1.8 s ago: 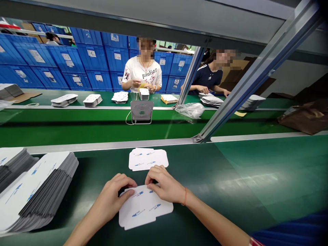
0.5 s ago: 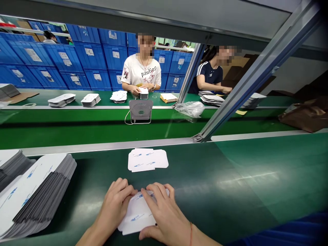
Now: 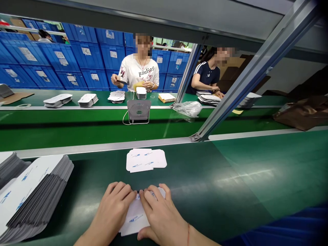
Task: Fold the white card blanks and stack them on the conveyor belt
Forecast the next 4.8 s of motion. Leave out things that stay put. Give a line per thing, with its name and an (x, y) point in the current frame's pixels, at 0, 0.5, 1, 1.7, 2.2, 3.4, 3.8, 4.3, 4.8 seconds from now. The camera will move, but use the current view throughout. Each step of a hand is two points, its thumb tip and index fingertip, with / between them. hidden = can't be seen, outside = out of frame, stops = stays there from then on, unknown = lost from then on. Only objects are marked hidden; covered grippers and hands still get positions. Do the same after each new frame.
bunch of white card blanks with blue logos: (142, 211) (142, 210) (142, 209) (141, 211) (139, 211) (140, 202) (141, 199) (141, 196) (141, 193)
left hand: (130, 195)/(136, 197) (124, 211)/(138, 194) (130, 209)/(140, 194) (124, 219)/(137, 199) (124, 215)/(137, 201) (129, 185)/(130, 191) (128, 184)/(132, 188) (133, 210)/(135, 213) (134, 208)/(137, 216)
right hand: (129, 239)/(138, 193) (130, 245)/(138, 194) (126, 243)/(136, 196) (143, 220)/(141, 202) (142, 220)/(134, 199) (147, 222)/(146, 212) (150, 209)/(146, 214) (148, 210)/(149, 218) (147, 211)/(147, 216)

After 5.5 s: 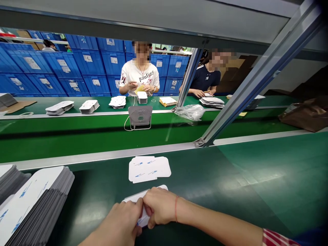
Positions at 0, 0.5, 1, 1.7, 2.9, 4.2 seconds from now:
left hand: (134, 229)/(141, 217) (135, 231)/(138, 211) (133, 231)/(137, 212) (129, 241)/(136, 212) (126, 243)/(137, 210) (134, 203)/(137, 197)
right hand: (152, 229)/(152, 219) (151, 231)/(151, 216) (145, 235)/(142, 211) unknown

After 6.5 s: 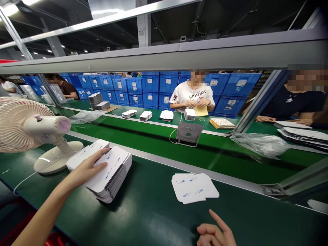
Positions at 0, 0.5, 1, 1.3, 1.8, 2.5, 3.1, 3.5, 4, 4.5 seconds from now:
bunch of white card blanks with blue logos: (106, 168) (117, 165) stops
loose pile of white card blanks: (194, 188) (194, 188) (192, 187) (192, 187) (194, 191) (196, 214) (194, 210) (199, 217) (204, 222) (208, 226)
left hand: (111, 160)/(110, 149) (109, 165)/(111, 159) (106, 165)/(108, 158) (106, 165)/(108, 158) (126, 183)/(129, 165) (171, 202)/(177, 203) (167, 202)/(171, 198) (167, 204)/(168, 200) (170, 205)/(170, 201) (172, 205)/(173, 202)

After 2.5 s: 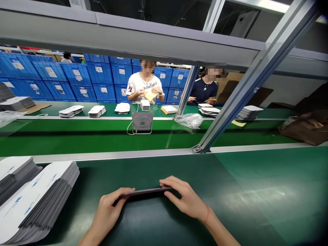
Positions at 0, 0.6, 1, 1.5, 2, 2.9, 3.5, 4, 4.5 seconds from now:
loose pile of white card blanks: (147, 192) (146, 190) (149, 193) (150, 196) (152, 198) (156, 163) (147, 168) stops
thin bunch of white card blanks with grey backs: hidden hidden hidden hidden hidden (139, 201) (137, 202) (129, 209) (127, 204)
few grey-backed card blanks: hidden hidden hidden hidden hidden (150, 194) (146, 185) (176, 208) (167, 203)
left hand: (127, 194)/(134, 191) (124, 196)/(128, 190) (124, 197)/(125, 193) (126, 197)/(127, 193) (127, 196)/(129, 193) (119, 200)/(124, 197) (120, 200)/(124, 199) (115, 205)/(109, 210) (116, 207)/(102, 213)
right hand: (167, 192)/(159, 185) (168, 193)/(166, 192) (171, 198)/(171, 201) (172, 204)/(172, 203) (173, 209)/(172, 205) (172, 164)/(169, 162) (165, 182)/(160, 176) outside/(190, 213) unknown

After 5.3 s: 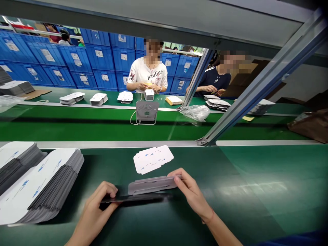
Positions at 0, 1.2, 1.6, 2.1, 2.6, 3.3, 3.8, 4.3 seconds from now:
thin bunch of white card blanks with grey backs: (133, 198) (146, 217) (146, 223) (146, 219) (147, 209) (151, 211) stops
left hand: (118, 196)/(112, 201) (146, 224)/(144, 213) (146, 222)/(148, 224) (146, 219)/(151, 219) (150, 199)/(148, 201) (137, 186)/(140, 196) (136, 187)/(140, 196) (138, 190)/(141, 196)
right hand: (175, 175)/(169, 180) (169, 198)/(162, 202) (169, 204)/(160, 208) (169, 204)/(160, 209) (156, 192)/(154, 196) (155, 188)/(154, 194) (137, 239)/(144, 187) (133, 237)/(145, 192)

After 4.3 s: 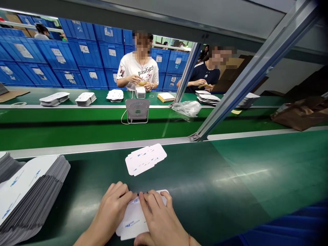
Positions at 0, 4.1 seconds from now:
thin bunch of white card blanks with grey backs: (141, 215) (138, 209)
right hand: (126, 244)/(137, 195) (158, 198)/(148, 198)

